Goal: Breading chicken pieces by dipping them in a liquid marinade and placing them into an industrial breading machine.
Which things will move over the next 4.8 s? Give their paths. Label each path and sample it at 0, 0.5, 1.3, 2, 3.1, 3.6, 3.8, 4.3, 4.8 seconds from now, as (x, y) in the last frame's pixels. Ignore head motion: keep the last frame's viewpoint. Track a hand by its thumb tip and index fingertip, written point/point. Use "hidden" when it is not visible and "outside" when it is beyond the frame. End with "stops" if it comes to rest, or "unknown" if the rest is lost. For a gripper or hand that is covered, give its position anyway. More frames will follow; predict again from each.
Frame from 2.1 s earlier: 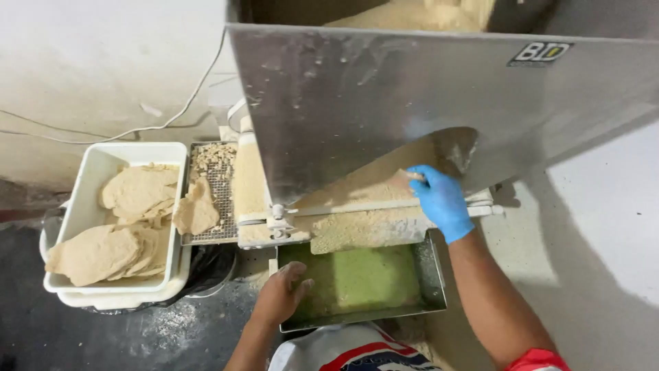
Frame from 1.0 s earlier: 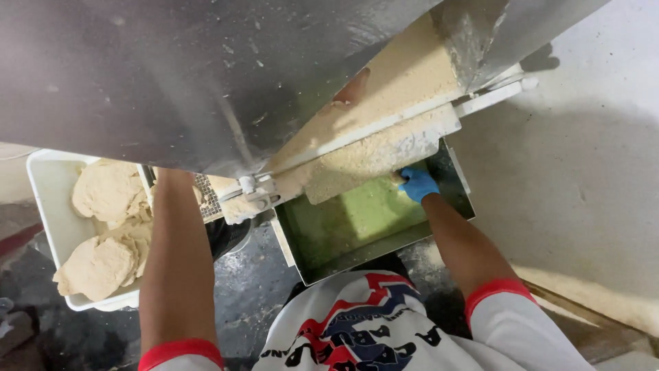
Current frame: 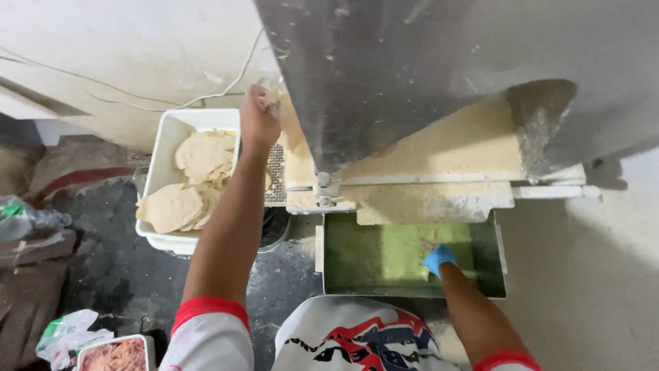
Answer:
large chicken cutlet: (285, 118) (258, 119) (261, 160) stops
thin chicken cutlet: hidden hidden hidden (309, 146) (294, 207) (430, 186) (425, 147) hidden hidden
small rounded chicken cutlet: (427, 246) (442, 240) (426, 250) (425, 253) (447, 264) (451, 270) (459, 260) (452, 252) (461, 151)
left hand: (277, 101)/(264, 93) (234, 95)/(228, 86) (258, 203)/(270, 192) (310, 143)/(303, 143) (286, 202)/(288, 196) (415, 180)/(423, 170) (403, 146)/(409, 135) (395, 218)/(400, 200) (345, 276)/(353, 270)
right hand: (418, 264)/(425, 253) (442, 245)/(441, 232) (427, 256)/(422, 256) (429, 258)/(424, 253) (452, 256)/(448, 256) (454, 265)/(451, 263) (461, 262)/(457, 259) (470, 242)/(465, 238) (444, 172)/(452, 150)

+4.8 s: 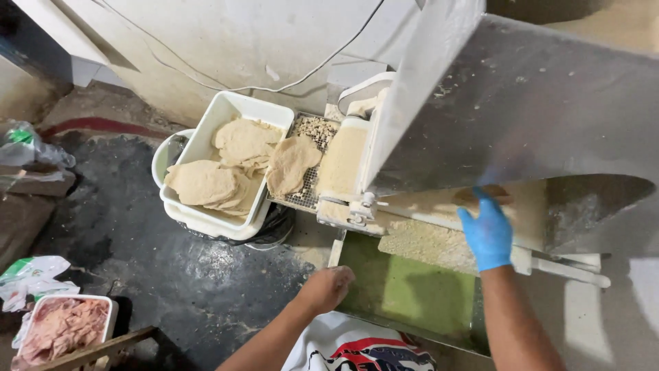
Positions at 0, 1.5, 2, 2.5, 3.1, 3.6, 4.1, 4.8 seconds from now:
thin chicken cutlet: hidden hidden (337, 156) (338, 142) (299, 132) (285, 154) stops
small rounded chicken cutlet: (482, 196) hidden hidden hidden hidden hidden (333, 153) (320, 158)
oval chicken cutlet: hidden hidden hidden (436, 292) (440, 296) (449, 289) (456, 294) (465, 295)
left hand: (342, 283)/(351, 279) (264, 158)/(265, 158) (338, 154)/(324, 151) (331, 136)/(330, 128) (287, 114)/(293, 123) (316, 159)/(313, 155) (328, 147)/(324, 151) (313, 145)/(313, 150)
right hand: (462, 210)/(474, 192) (420, 296)/(438, 277) (444, 295)/(449, 292) (439, 297)/(443, 300) (442, 304)/(444, 292) (448, 297)/(450, 297) (464, 289)/(464, 286) (468, 296)/(466, 291)

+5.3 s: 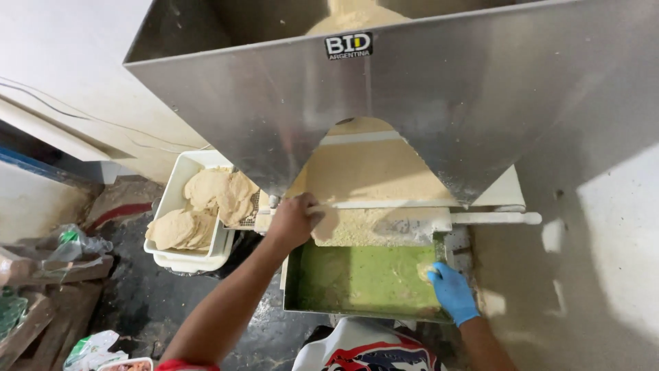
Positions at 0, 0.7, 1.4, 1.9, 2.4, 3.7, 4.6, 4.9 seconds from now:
small rounded chicken cutlet: (324, 221) (340, 182) hidden hidden hidden (242, 163) (234, 172) (230, 181)
oval chicken cutlet: (428, 273) (424, 255) (401, 275) (407, 275) (413, 276) (417, 289) (397, 277) (404, 278)
left hand: (319, 212)/(313, 210) (360, 192)/(349, 179) (297, 282)/(295, 273) (261, 254)/(258, 248) (276, 184)/(276, 184) (241, 162)/(232, 164) (238, 166)/(233, 157) (225, 172)/(225, 166)
right hand: (431, 274)/(433, 279) (431, 258)/(433, 250) (415, 265)/(417, 259) (403, 284)/(408, 267) (421, 277)/(422, 270) (421, 286)/(430, 283) (408, 275)/(413, 269) (411, 271)/(416, 267)

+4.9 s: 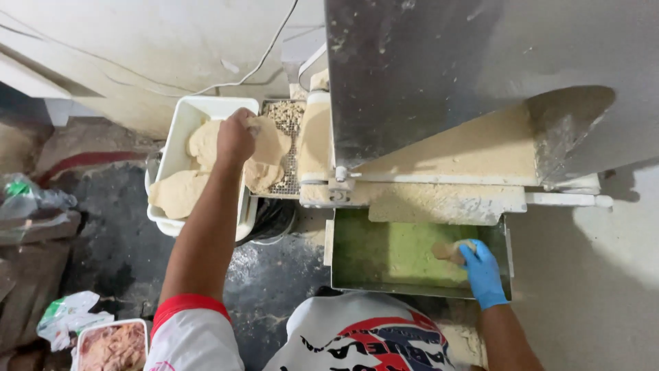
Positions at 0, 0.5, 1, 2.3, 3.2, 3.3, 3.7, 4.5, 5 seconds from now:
oval chicken cutlet: (449, 251) (459, 253) (441, 231) hidden hidden hidden hidden (297, 152) (292, 137)
small chicken cutlet: hidden hidden hidden hidden (427, 264) (428, 265) (437, 261) (427, 238) (426, 242)
left hand: (256, 127)/(256, 120) (263, 178)/(263, 169) (269, 233)/(268, 227) (269, 290)/(271, 286) (280, 287)/(281, 283) (280, 280)/(282, 274) (295, 186)/(289, 178) (298, 152)/(291, 151) (285, 133)/(276, 126)
right hand: (459, 245)/(461, 240) (471, 247)/(475, 240) (468, 220)/(466, 216) (422, 247)/(426, 243) (422, 267)/(434, 268) (431, 276)/(434, 265) (444, 265)/(446, 267) (423, 239)/(428, 242) (435, 246)/(438, 241)

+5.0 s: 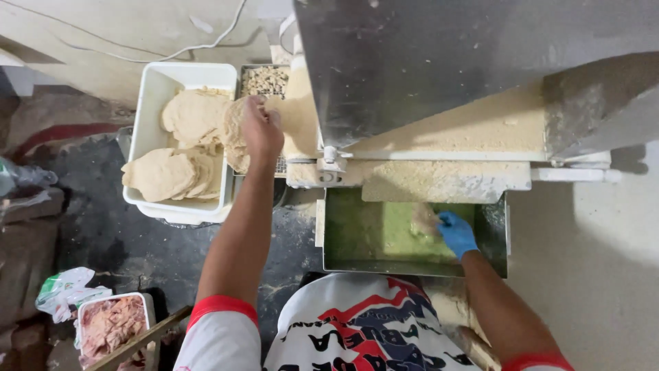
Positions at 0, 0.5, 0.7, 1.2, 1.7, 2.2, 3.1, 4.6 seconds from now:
oval chicken cutlet: (280, 115) (277, 105) (263, 90) (251, 134) (359, 196) (473, 85) hidden hidden
small chicken cutlet: (424, 220) (431, 222) (426, 217) (438, 214) (414, 221) (431, 228) (460, 221) hidden
left hand: (272, 111)/(262, 103) (262, 91)/(253, 79) (259, 87)/(252, 74) (244, 125)/(234, 109) (345, 187)/(343, 170) (450, 86)/(448, 74) (353, 235)/(353, 224) (294, 128)/(285, 117)
right hand: (433, 224)/(436, 218) (436, 223)/(442, 220) (431, 227)/(431, 218) (440, 217)/(442, 214) (428, 214)/(433, 210) (434, 229)/(440, 228) (467, 228)/(470, 220) (365, 222)/(368, 212)

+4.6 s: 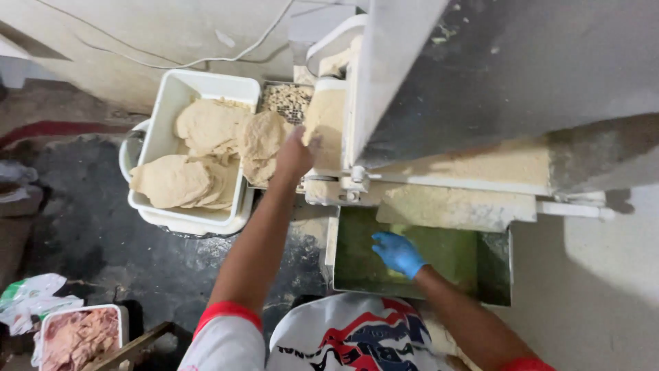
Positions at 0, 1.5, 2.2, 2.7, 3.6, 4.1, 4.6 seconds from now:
oval chicken cutlet: hidden (294, 97) (260, 132) stops
small chicken cutlet: hidden hidden hidden hidden (318, 106) (305, 89) (333, 189)
raw chicken piece: hidden hidden (422, 245) (399, 248) (426, 229) (428, 235) (442, 267)
left hand: (316, 144)/(306, 133) (280, 86)/(282, 76) (288, 151)/(290, 138) (329, 136)/(316, 125) (309, 110)/(311, 95) (282, 69)/(290, 60) (311, 178)/(314, 165)
right hand: (372, 243)/(375, 233) (396, 236)/(392, 229) (426, 242)/(434, 236) (412, 251)/(413, 243) (426, 243)/(423, 243) (433, 240)/(430, 238) (438, 252)/(446, 257)

